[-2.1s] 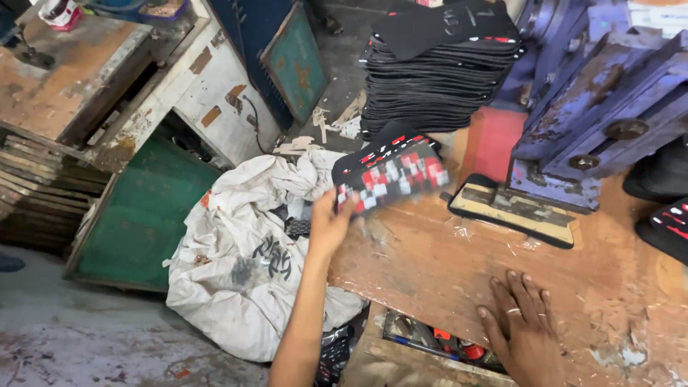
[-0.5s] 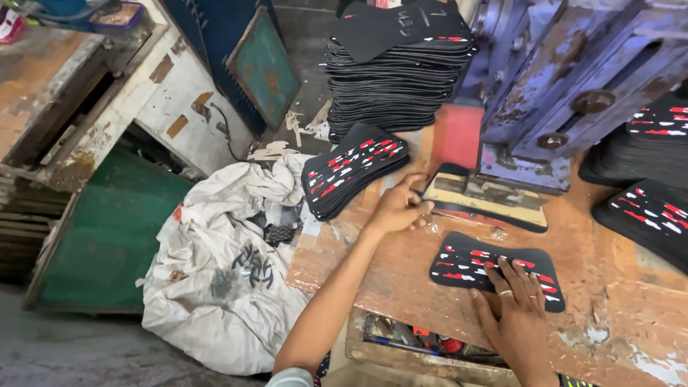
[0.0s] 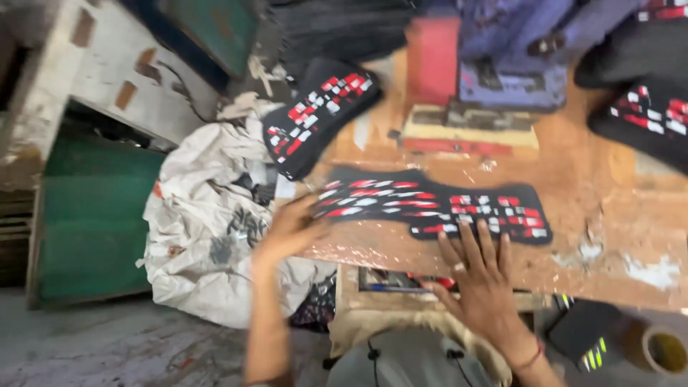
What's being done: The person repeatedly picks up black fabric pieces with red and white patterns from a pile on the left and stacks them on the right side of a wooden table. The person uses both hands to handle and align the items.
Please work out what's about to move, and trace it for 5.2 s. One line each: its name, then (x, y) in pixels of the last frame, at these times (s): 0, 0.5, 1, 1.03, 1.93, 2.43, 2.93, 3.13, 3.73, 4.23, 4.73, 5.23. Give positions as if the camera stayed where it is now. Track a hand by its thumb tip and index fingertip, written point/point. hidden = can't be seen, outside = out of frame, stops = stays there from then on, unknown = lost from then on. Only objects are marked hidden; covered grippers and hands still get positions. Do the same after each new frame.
black fabric piece with red and white pattern: (378, 199) (368, 239) (363, 236) (364, 238) (315, 141) (315, 141) (315, 141) (315, 141) (315, 141) (315, 141) (315, 141) hidden
black fabric piece with red and white pattern: (482, 214) (457, 178) (451, 179) (451, 179) (451, 179) (451, 179) (456, 178) (459, 178) (360, 253) (363, 243) (358, 245) (322, 141)
black fabric piece with red and white pattern: (651, 116) (651, 116) (651, 116) (651, 116) (511, 217) (474, 243) (471, 244) (473, 245) (461, 187) stops
left hand: (336, 221)/(339, 193) (331, 247)/(331, 247) (327, 247)/(329, 243) (327, 248)/(329, 245) (354, 212)/(346, 194) (366, 221)/(361, 201) (399, 173)/(391, 146) (403, 178)/(400, 152) (325, 254)/(324, 251) (330, 247)/(330, 245) (325, 249)/(327, 243) (295, 150)/(266, 124)
right hand: (429, 280)/(443, 233) (404, 219)/(419, 179) (435, 270)/(443, 235) (436, 273)/(444, 239) unknown

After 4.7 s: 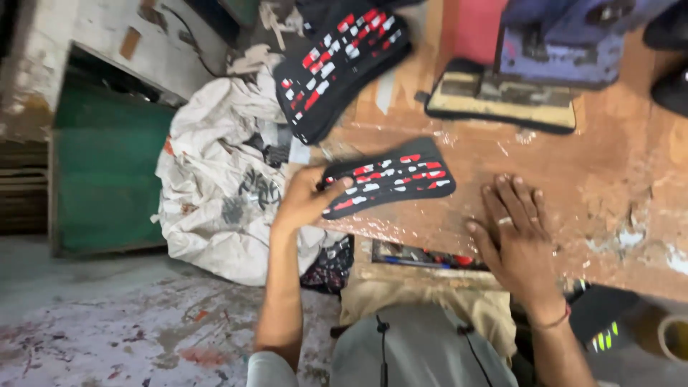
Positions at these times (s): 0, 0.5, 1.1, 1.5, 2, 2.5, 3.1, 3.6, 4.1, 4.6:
black fabric piece with red and white pattern: (387, 178) (353, 46) (353, 46) (353, 46) (353, 46) (353, 46) (353, 46) (353, 46) hidden hidden
black fabric piece with red and white pattern: (499, 119) (499, 119) (499, 119) (499, 119) (511, 113) (370, 179) (397, 174) (366, 106) (341, 54) (341, 54)
black fabric piece with red and white pattern: (674, 88) (674, 88) (661, 147) (631, 162) (598, 188) (523, 136) (501, 116) stops
black fabric piece with red and white pattern: hidden hidden outside outside outside outside outside outside outside (526, 196)
left hand: (348, 182)/(350, 176) (317, 62)/(283, 27) (401, 161)/(397, 139) (399, 136)/(386, 104) (446, 102)/(448, 74) (328, 195)/(328, 192) (354, 180)/(353, 178) (325, 134)/(326, 129) (332, 136)/(315, 119) (397, 158)/(389, 136)
right hand: (471, 225)/(486, 188) (516, 221)/(533, 188) (607, 180)/(633, 154) (596, 198)/(611, 189) (582, 221)/(572, 199) (451, 203)/(477, 151) (460, 182)/(475, 141) (482, 223)/(498, 188) (568, 199)/(582, 174) (502, 207)/(524, 181)

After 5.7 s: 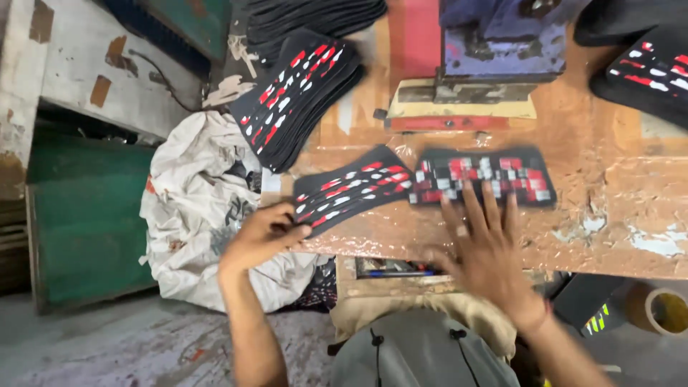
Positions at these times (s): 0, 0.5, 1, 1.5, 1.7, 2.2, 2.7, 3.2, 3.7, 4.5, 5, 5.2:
black fabric piece with red and white pattern: (353, 190) (354, 193) (359, 191) (299, 101) (299, 101) (299, 101) (299, 101) (299, 101) (299, 101) hidden hidden hidden
black fabric piece with red and white pattern: (482, 177) (451, 129) (453, 137) (453, 137) (453, 137) (453, 137) (462, 136) (340, 195) (358, 195) (294, 76) (301, 91) (301, 91)
black fabric piece with red and white pattern: (651, 65) (651, 65) (651, 65) (651, 65) outside (522, 195) (496, 194) (482, 168) (455, 137) (471, 131) stops
black fabric piece with red and white pattern: hidden hidden hidden hidden hidden outside outside outside outside outside (686, 110) (531, 196)
left hand: (316, 226)/(317, 208) (322, 210)/(320, 211) (320, 210)/(322, 211) (255, 119)/(229, 97) (294, 172)/(277, 154) (366, 192)/(358, 171) (401, 136)/(388, 104) (306, 222)/(307, 204) (320, 211)/(320, 210) (264, 119)/(258, 108) (344, 180)/(333, 157) (359, 185)/(352, 164)
right hand: (428, 246)/(445, 196) (396, 177)/(411, 133) (441, 234)/(449, 198) (457, 241)/(463, 205) (615, 155)/(676, 111) (481, 230)/(489, 207) (465, 225)/(471, 205) (426, 241)/(440, 192) (405, 185)/(420, 140) (445, 232)/(457, 198) (620, 155)/(641, 136) (500, 223)/(510, 196)

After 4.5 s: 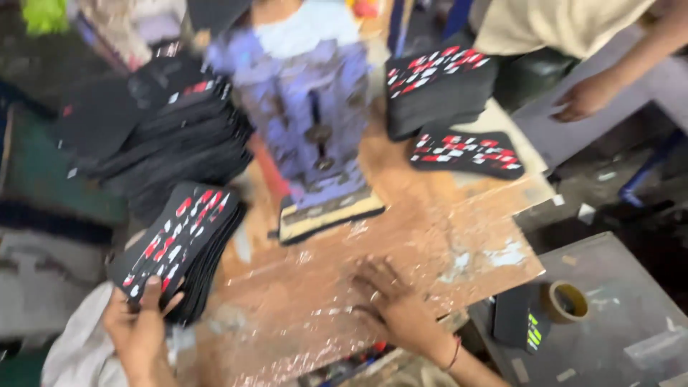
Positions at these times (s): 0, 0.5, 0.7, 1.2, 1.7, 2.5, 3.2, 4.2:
black fabric piece with red and white pattern: (332, 227) (332, 227) (332, 227) (332, 227) (315, 244) (275, 319) (185, 233) (195, 232)
black fabric piece with red and white pattern: (467, 152) (445, 168) (392, 262) (387, 256) (384, 263) (344, 217) stops
black fabric piece with red and white pattern: hidden (446, 150) (446, 150) (446, 150) (446, 150) (446, 150) (446, 150) (379, 252)
left hand: (160, 281)/(152, 273) (258, 304)/(241, 287) (272, 303)/(258, 287) (287, 255)/(258, 235) (280, 282)/(271, 258) (247, 346)/(248, 339) (162, 275)/(163, 271) (278, 280)/(254, 262)
right hand: (359, 312)/(355, 278) (451, 197)/(455, 180) (398, 283)/(395, 258) (375, 292)/(374, 265) (359, 347)/(352, 298) (327, 297)/(320, 256) (358, 313)/(351, 281) (371, 288)/(370, 262)

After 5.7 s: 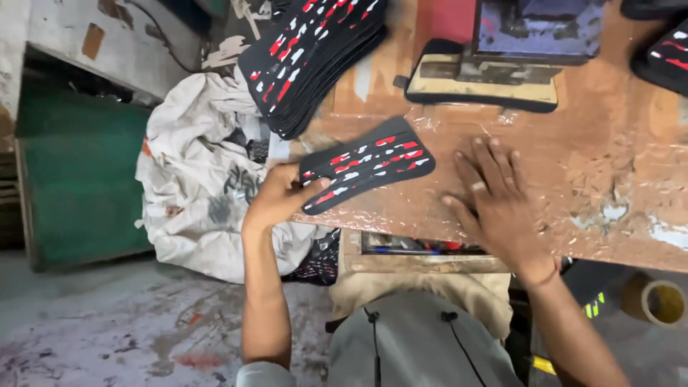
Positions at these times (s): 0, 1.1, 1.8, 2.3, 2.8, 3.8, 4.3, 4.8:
black fabric piece with red and white pattern: (365, 164) (310, 46) (310, 46) (310, 46) (310, 46) hidden hidden hidden
black fabric piece with red and white pattern: (479, 100) (479, 100) (479, 100) (455, 111) (372, 178) (312, 28) (311, 45) (311, 45)
black fabric piece with red and white pattern: (669, 49) outside (511, 172) (510, 174) (481, 100) (487, 105) stops
black fabric piece with red and white pattern: hidden outside outside outside outside outside outside (536, 158)
left hand: (327, 187)/(329, 182) (370, 160)/(360, 135) (391, 127)/(373, 90) (389, 132)/(391, 99) (333, 184)/(331, 183) (290, 68)/(278, 49) (384, 152)/(383, 129) (382, 136)/(364, 103)
right hand: (448, 200)/(461, 156) (664, 113)/outside (477, 201)/(493, 169) (445, 235)/(467, 190) (416, 152)/(436, 100) (469, 217)/(483, 182) (673, 137)/outside (476, 196)/(496, 163)

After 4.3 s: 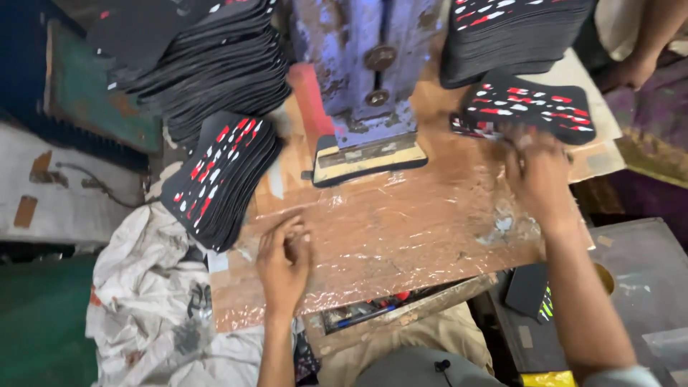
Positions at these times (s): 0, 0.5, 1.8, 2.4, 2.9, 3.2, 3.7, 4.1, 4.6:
black fabric piece with red and white pattern: (370, 173) (370, 173) (292, 259) (261, 240) (196, 171) stops
black fabric piece with red and white pattern: (500, 127) (380, 215) (345, 183) (355, 174) (355, 174) (355, 174) (355, 174) (365, 164) (281, 260)
black fabric piece with red and white pattern: (532, 105) (532, 105) (532, 105) (532, 105) (525, 106) (450, 178) (395, 214) (392, 210) (359, 172)
left hand: (300, 235)/(292, 216) (295, 221)/(270, 200) (265, 277)/(266, 269) (237, 261)/(237, 257) (229, 224)/(202, 212) (290, 240)/(276, 221) (301, 208)/(276, 182) (328, 176)/(321, 159) (264, 280)/(265, 279)
right hand: (505, 155)/(508, 136) (390, 245)/(393, 213) (336, 230)/(337, 186) (375, 264)/(372, 230) (501, 162)/(528, 123) (449, 197)/(450, 179) (383, 247)/(386, 215) (372, 268)/(371, 227) (331, 221)/(332, 174)

